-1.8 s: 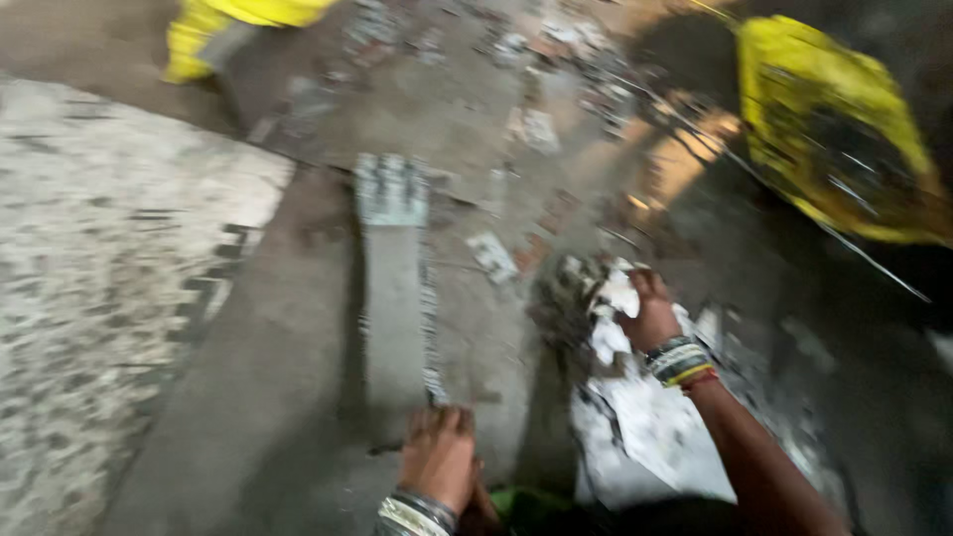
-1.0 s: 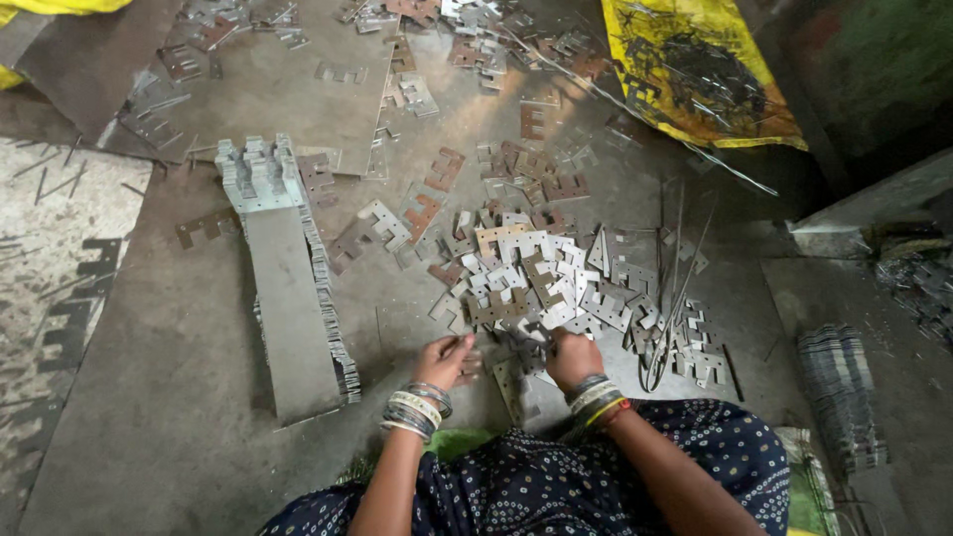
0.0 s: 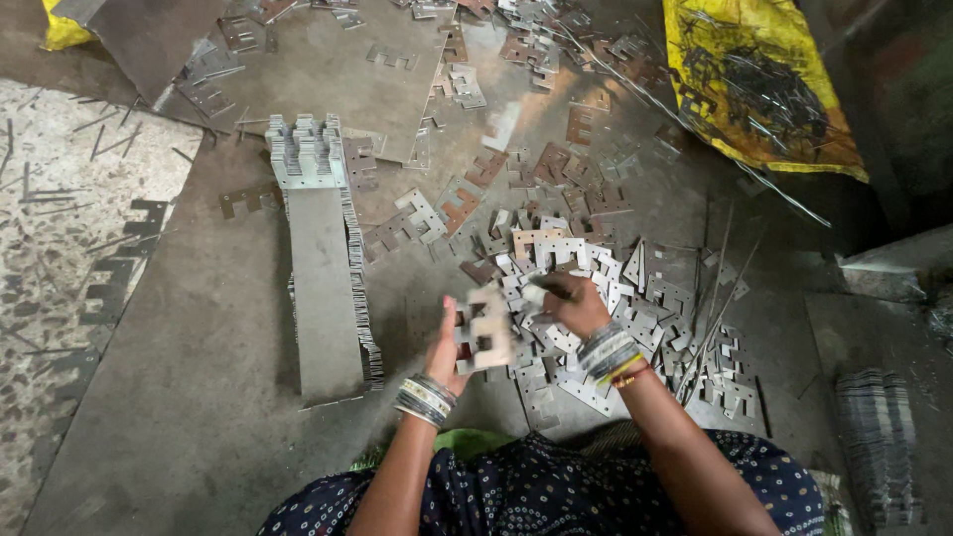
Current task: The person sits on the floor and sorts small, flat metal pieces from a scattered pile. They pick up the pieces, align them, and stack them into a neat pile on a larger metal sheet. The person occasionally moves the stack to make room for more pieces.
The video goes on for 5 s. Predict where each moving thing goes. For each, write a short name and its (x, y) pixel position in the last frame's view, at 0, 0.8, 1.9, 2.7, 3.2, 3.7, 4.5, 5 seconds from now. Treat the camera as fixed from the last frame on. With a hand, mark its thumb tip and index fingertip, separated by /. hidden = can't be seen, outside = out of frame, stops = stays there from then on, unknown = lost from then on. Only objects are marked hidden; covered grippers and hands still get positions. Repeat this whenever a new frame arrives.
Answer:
left hand: (447, 305)/(479, 316) (477, 328)/(485, 320) (465, 312)/(486, 325) (453, 304)/(487, 320) (439, 304)/(486, 318) (461, 316)/(485, 312) (465, 311)/(485, 318) (442, 302)/(487, 321)
right hand: (543, 299)/(539, 285) (581, 308)/(573, 292) (561, 338)/(563, 320) (554, 324)/(533, 303) (536, 312)/(542, 288) (538, 298)/(546, 283) (591, 338)/(588, 324) (575, 339)/(565, 311)

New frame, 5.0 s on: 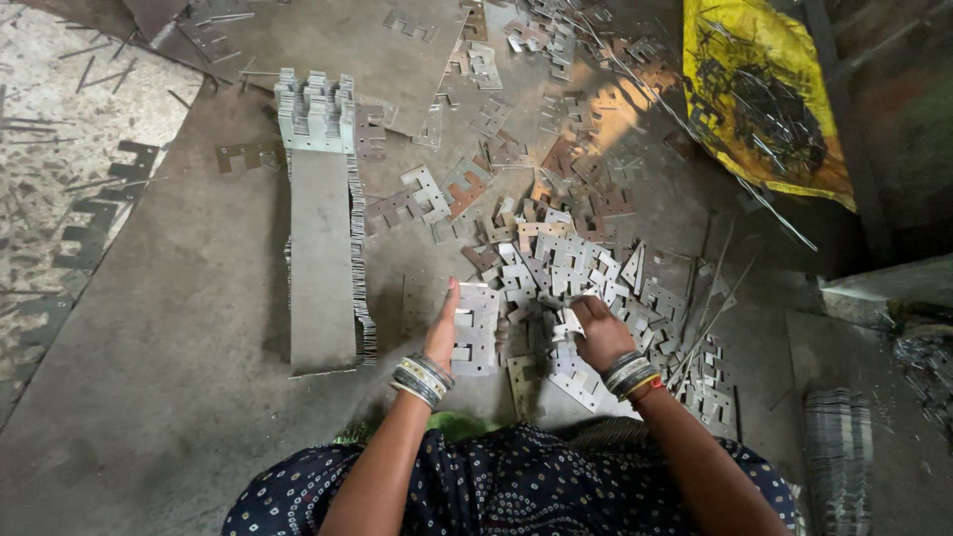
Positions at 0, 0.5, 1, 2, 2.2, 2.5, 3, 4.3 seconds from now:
stack of E-shaped metal plates: (475, 329) (475, 334) (480, 326) (447, 299) (458, 307) (464, 326) (470, 330) (464, 313)
left hand: (451, 283)/(493, 306) (453, 285)/(456, 301) (447, 282)/(455, 295) (413, 270)/(427, 282) (423, 272)/(448, 279) (435, 281)/(465, 301) (460, 284)/(468, 298) (433, 268)/(454, 305)
right hand: (576, 333)/(570, 304) (512, 323)/(516, 311) (512, 316)/(513, 307) (422, 79)/(424, 37) (568, 248)/(565, 231) (595, 347)/(590, 319) (577, 315)/(579, 305) (525, 294)/(526, 291)

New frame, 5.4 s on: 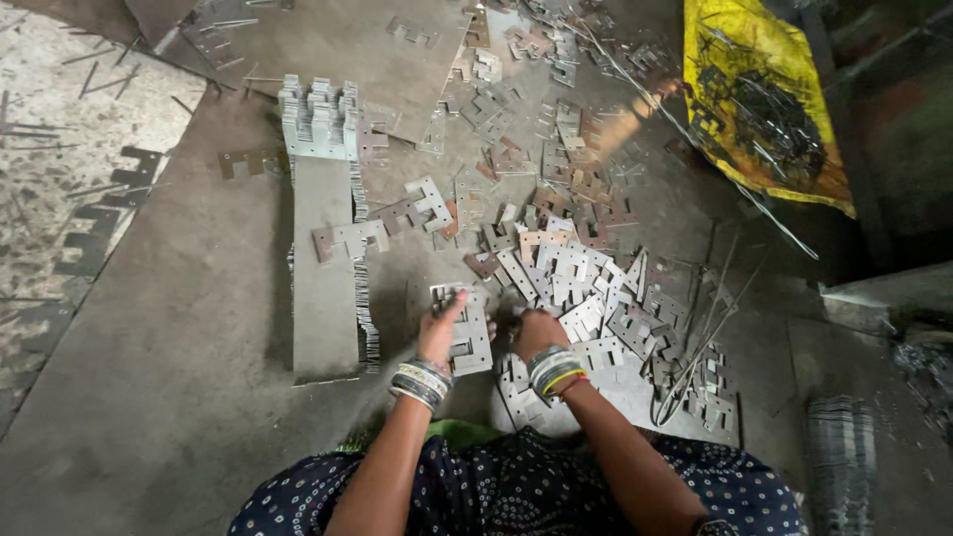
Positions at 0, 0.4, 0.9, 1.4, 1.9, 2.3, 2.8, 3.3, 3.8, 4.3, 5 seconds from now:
stack of E-shaped metal plates: (466, 329) (460, 328) (469, 329) (467, 327) (471, 328) (469, 322) (471, 321) (465, 319) (456, 320) stops
left hand: (462, 295)/(476, 304) (442, 286)/(466, 298) (440, 284)/(465, 304) (433, 279)/(465, 302) (484, 319)/(479, 321) (481, 316)/(478, 306) (477, 305)/(472, 296) (456, 296)/(459, 292) (454, 300)/(457, 297) (438, 277)/(460, 287) (440, 276)/(445, 277)
right hand: (516, 333)/(526, 330) (497, 332)/(517, 326) (518, 341)/(532, 335) (527, 333)/(532, 317) (565, 374)/(547, 352) (562, 313)/(557, 299) (523, 306)/(519, 288) (533, 337)/(541, 315) (531, 338)/(537, 317) (501, 327)/(515, 306) (525, 298)/(517, 280)

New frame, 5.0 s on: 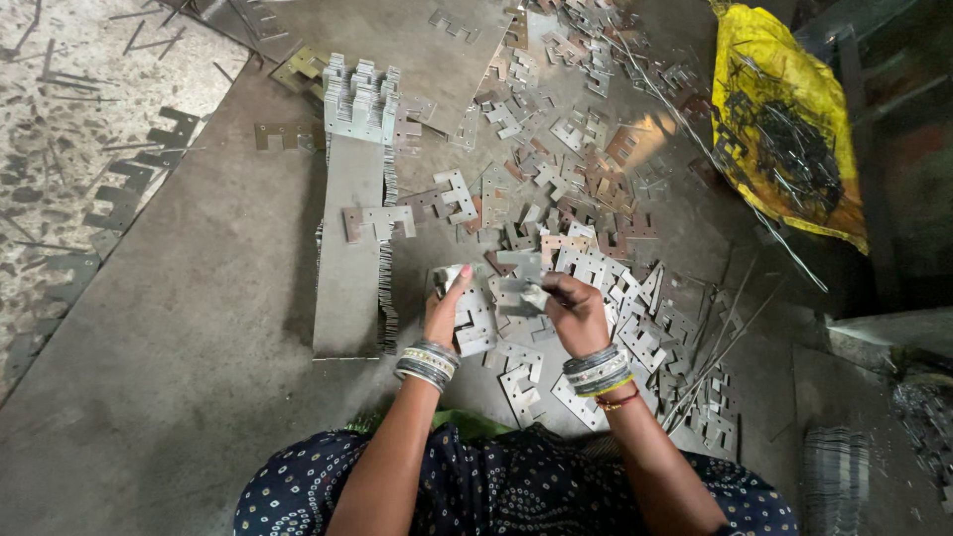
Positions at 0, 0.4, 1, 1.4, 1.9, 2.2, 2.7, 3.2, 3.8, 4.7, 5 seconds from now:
stack of E-shaped metal plates: (471, 311) (461, 305) (461, 301) (473, 305) (469, 313) (459, 313) (410, 315) (366, 303) (355, 301) (369, 312) (356, 325)
silver E-shaped plate with rusty end: (378, 222) (378, 222) (378, 222) (378, 222) (378, 222) (378, 222) (378, 222) (396, 210) (437, 195) hidden hidden
left hand: (464, 271)/(466, 273) (433, 265)/(447, 258) (430, 262)/(453, 264) (461, 274)/(469, 271) (444, 262)/(477, 279) (454, 272)/(467, 270) (422, 259)/(432, 256) (424, 264)/(421, 253) (402, 253)/(383, 266) (383, 297)/(386, 267) (366, 343)/(359, 277)
right hand: (544, 300)/(538, 282) (505, 302)/(514, 289) (534, 309)/(545, 279) (506, 408)/(523, 394) (538, 346)/(541, 321) (513, 385)/(513, 349) (504, 175)/(495, 169) (409, 210)/(388, 186) (470, 201)/(464, 188) (409, 304)/(414, 237) (371, 332)/(391, 261)

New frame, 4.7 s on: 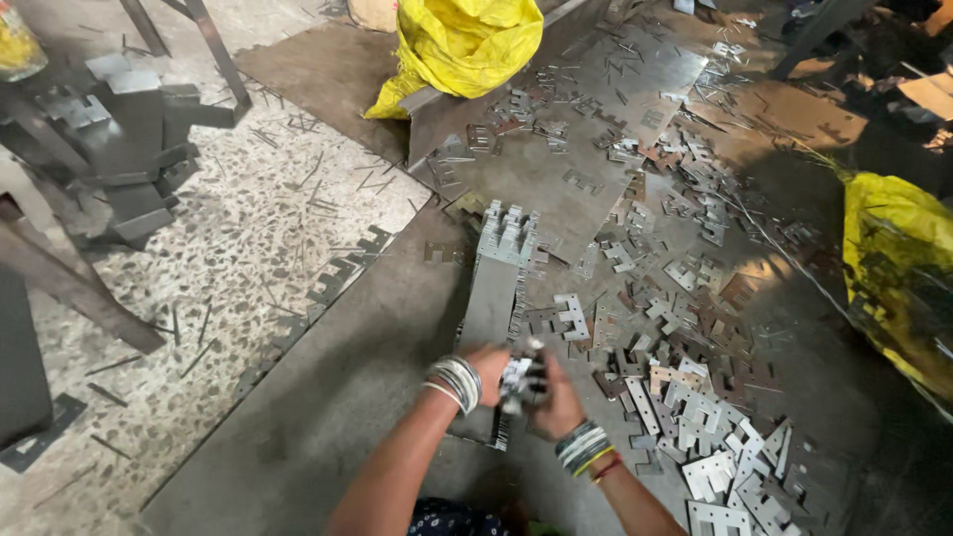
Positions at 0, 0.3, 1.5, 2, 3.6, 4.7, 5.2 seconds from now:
stack of E-shaped metal plates: (520, 381) (494, 406) (477, 402) (478, 402) (416, 382) (416, 382) hidden
left hand: (500, 395)/(506, 369) (478, 433)/(480, 376) (434, 351)/(470, 366) (453, 356)/(464, 365) outside outside outside
right hand: (520, 405)/(531, 349) (485, 423)/(510, 365) (486, 430)/(523, 368) (490, 425)/(492, 370) outside/(853, 478) outside outside

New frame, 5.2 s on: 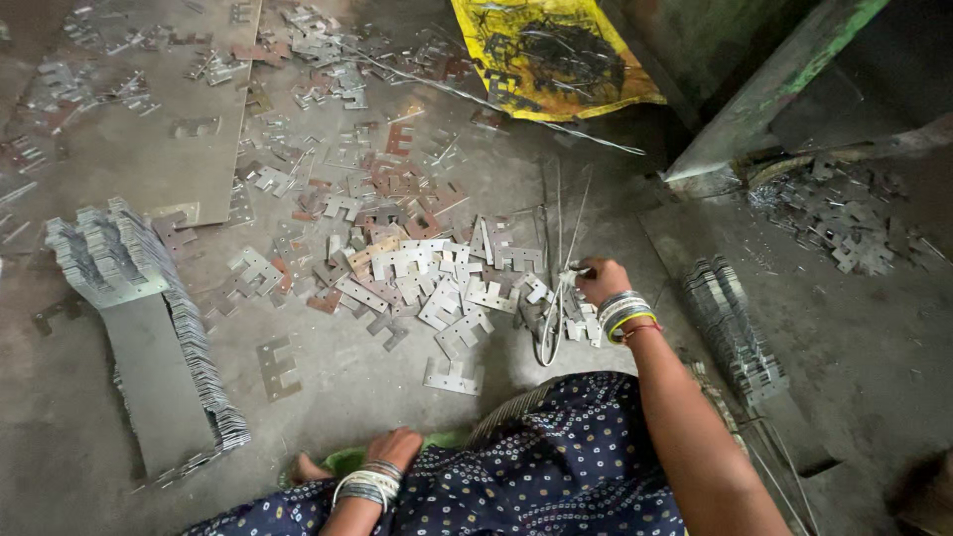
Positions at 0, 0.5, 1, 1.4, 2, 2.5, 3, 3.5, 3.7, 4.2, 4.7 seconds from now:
small stack of E-shaped metal plates: hidden hidden (476, 370) (461, 360) (414, 360) (406, 349) (400, 351) (390, 349) (391, 348) (394, 356) (406, 363)
left hand: (413, 437)/(414, 443) (433, 417)/(425, 394) (472, 378)/(473, 367) (461, 390)/(461, 368) (419, 355)/(416, 352) (386, 333)/(414, 331) (379, 328)/(409, 329) (368, 327)/(400, 325) (361, 325)/(397, 325) (365, 328)/(395, 323) (381, 330)/(418, 342)
right hand: (580, 278)/(579, 266) (576, 305)/(574, 301) (507, 309)/(503, 291) (513, 300)/(504, 290) (472, 354)/(465, 325) (470, 303)/(479, 288) (475, 307)/(475, 301) (459, 301)/(446, 295) (450, 309)/(444, 300) (458, 304)/(453, 302) (470, 292)/(466, 293)

